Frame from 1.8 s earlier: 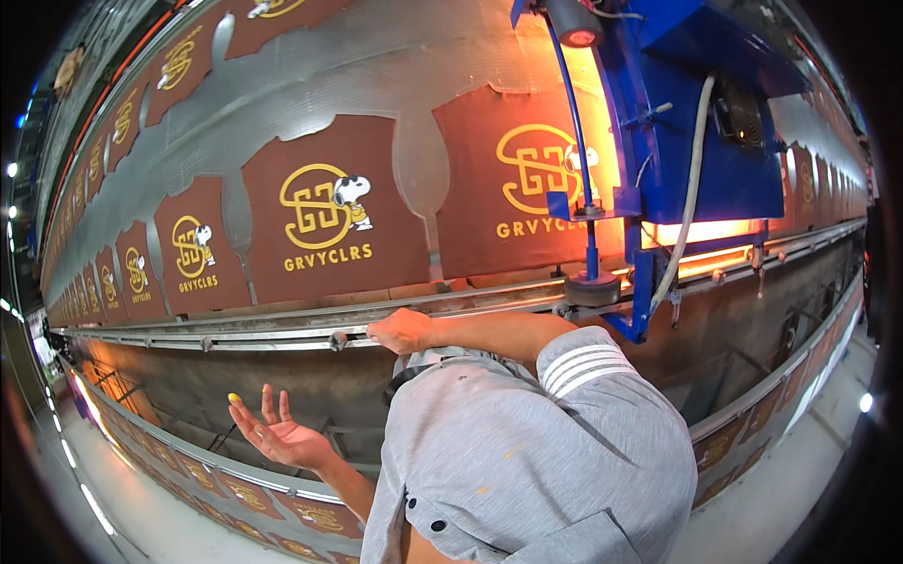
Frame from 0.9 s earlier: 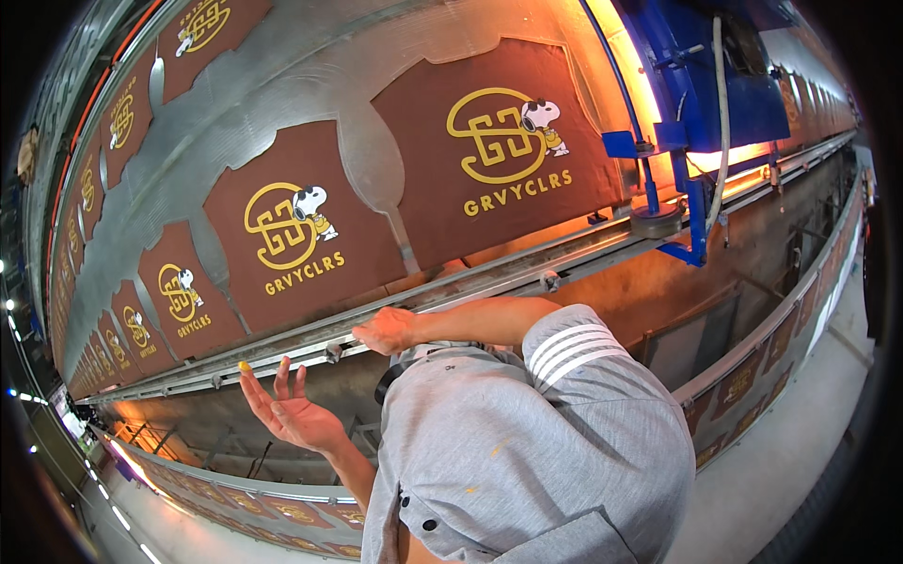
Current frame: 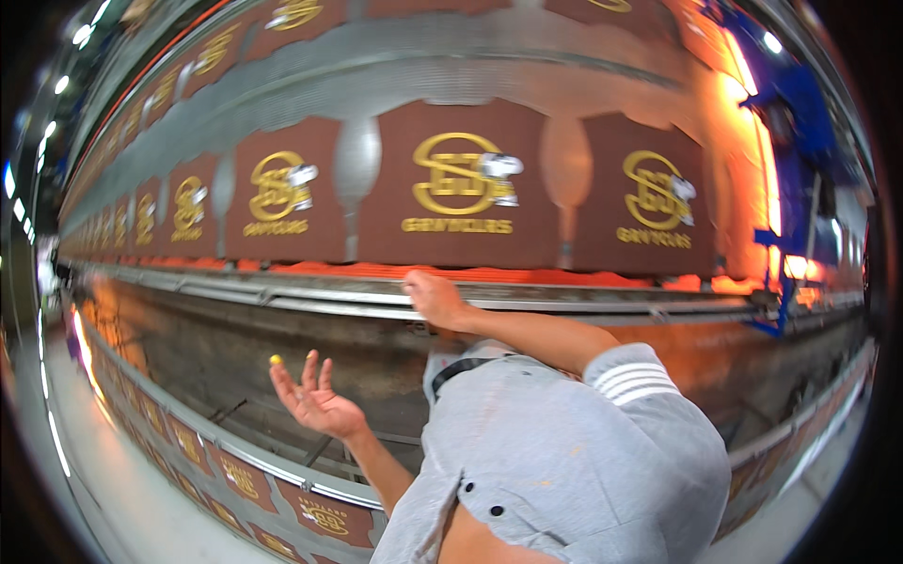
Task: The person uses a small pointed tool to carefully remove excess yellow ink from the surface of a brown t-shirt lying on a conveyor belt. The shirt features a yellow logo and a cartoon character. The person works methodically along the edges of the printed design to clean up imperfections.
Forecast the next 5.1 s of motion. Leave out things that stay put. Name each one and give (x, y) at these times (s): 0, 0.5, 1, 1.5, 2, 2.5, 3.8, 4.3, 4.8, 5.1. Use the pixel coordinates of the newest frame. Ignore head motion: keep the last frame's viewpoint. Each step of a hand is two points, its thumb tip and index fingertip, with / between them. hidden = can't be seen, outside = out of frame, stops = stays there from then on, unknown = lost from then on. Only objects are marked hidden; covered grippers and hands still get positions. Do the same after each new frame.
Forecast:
thin wooden toothpick: hidden (402, 265) (256, 308) (268, 281) (282, 255) (269, 199) (269, 191) (271, 189) (277, 178) (279, 178)
left hand: (296, 389)/(272, 366) (241, 448)/(229, 438) (189, 419)/(183, 410) (146, 361)/(144, 353) (173, 262)/(162, 240) (248, 198)/(228, 178) (257, 192)/(241, 172) (255, 193)/(236, 171) stops
right hand: (409, 289)/(409, 287) (407, 271)/(411, 270) (259, 311)/(262, 309) (213, 280)/(215, 279) (283, 263)/(283, 259) (273, 201)/(270, 198) (273, 196)/(269, 190) (275, 194)/(272, 188) (285, 180)/(279, 176) (286, 180)/(280, 176)

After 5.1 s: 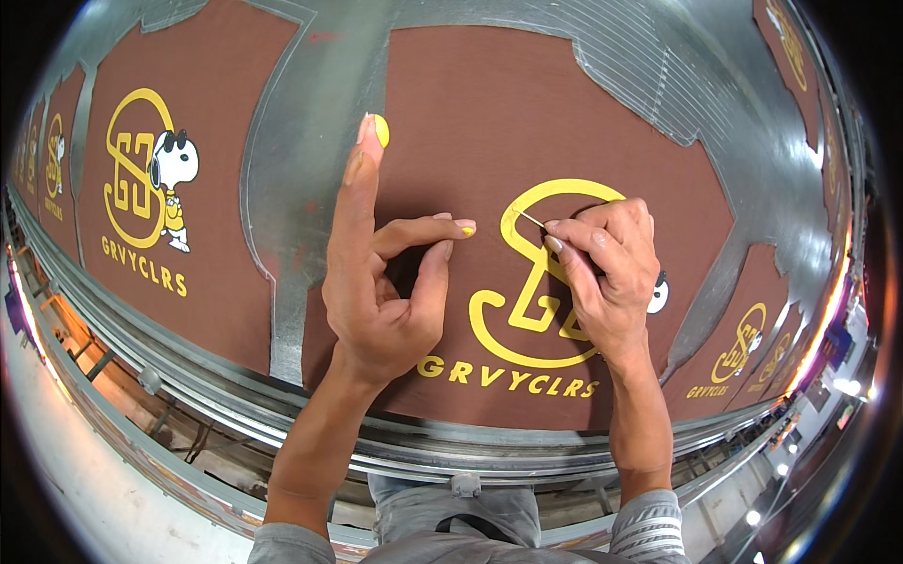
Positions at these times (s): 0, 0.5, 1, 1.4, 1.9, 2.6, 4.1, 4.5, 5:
left hand: (431, 241)/(363, 146) (429, 243)/(366, 149) (420, 245)/(362, 154) (428, 247)/(391, 166) (417, 247)/(345, 157) (429, 251)/(374, 161) (409, 248)/(336, 157) stops

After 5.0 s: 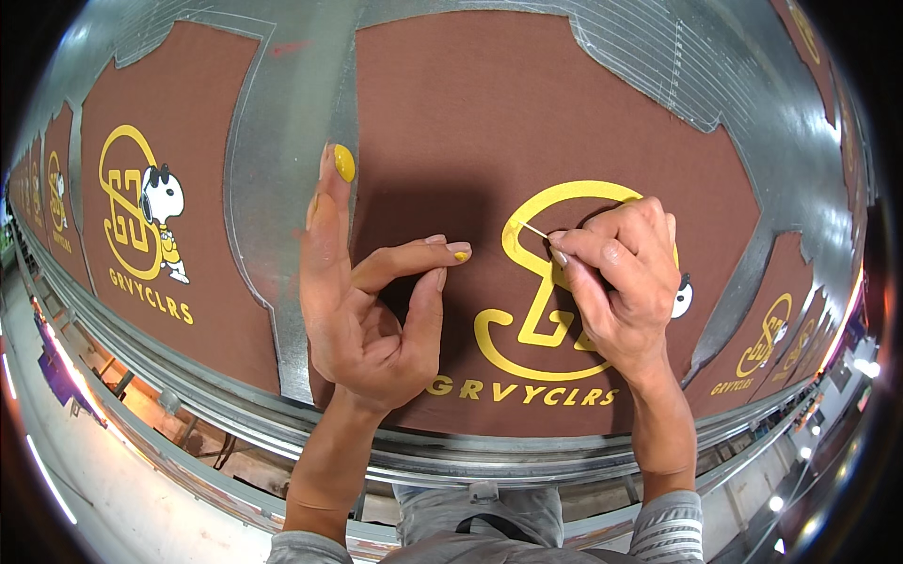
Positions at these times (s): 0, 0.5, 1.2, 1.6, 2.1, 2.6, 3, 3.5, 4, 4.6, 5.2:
thin wooden toothpick: (536, 231) (536, 230) (531, 241) (534, 238) (533, 244) (536, 235) (534, 235) (531, 241) (530, 242) (536, 236) (556, 240)
left hand: (403, 265)/(304, 184) (407, 264)/(306, 183) (406, 263)/(312, 183) (407, 264)/(324, 181) (407, 265)/(312, 183) (406, 265)/(316, 185) (407, 265)/(306, 182) (405, 266)/(308, 183) (404, 265)/(315, 183) (408, 264)/(313, 181) (402, 261)/(320, 188)
right hand: (566, 252)/(567, 245) (564, 253)/(565, 246) (571, 260)/(565, 248) (573, 261)/(566, 249) (571, 265)/(565, 251) (568, 258)/(566, 245) (562, 257)/(560, 247) (560, 262)/(559, 251) (562, 266)/(561, 254) (566, 268)/(566, 255) (822, 321)/(830, 280)

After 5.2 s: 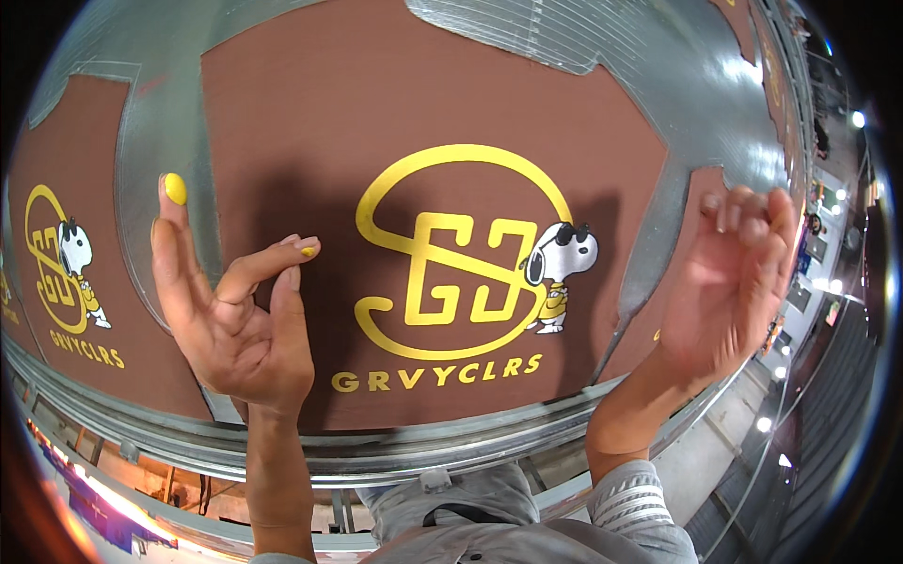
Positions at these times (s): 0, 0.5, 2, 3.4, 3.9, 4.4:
thin wooden toothpick: (428, 215) (447, 214) (413, 204) (401, 261) (519, 244) (403, 269)
right hand: (760, 248)/(761, 202) (488, 234)/(481, 221) (460, 213)/(445, 204) (422, 249)/(434, 243) (522, 250)/(526, 236) (425, 255)/(434, 260)

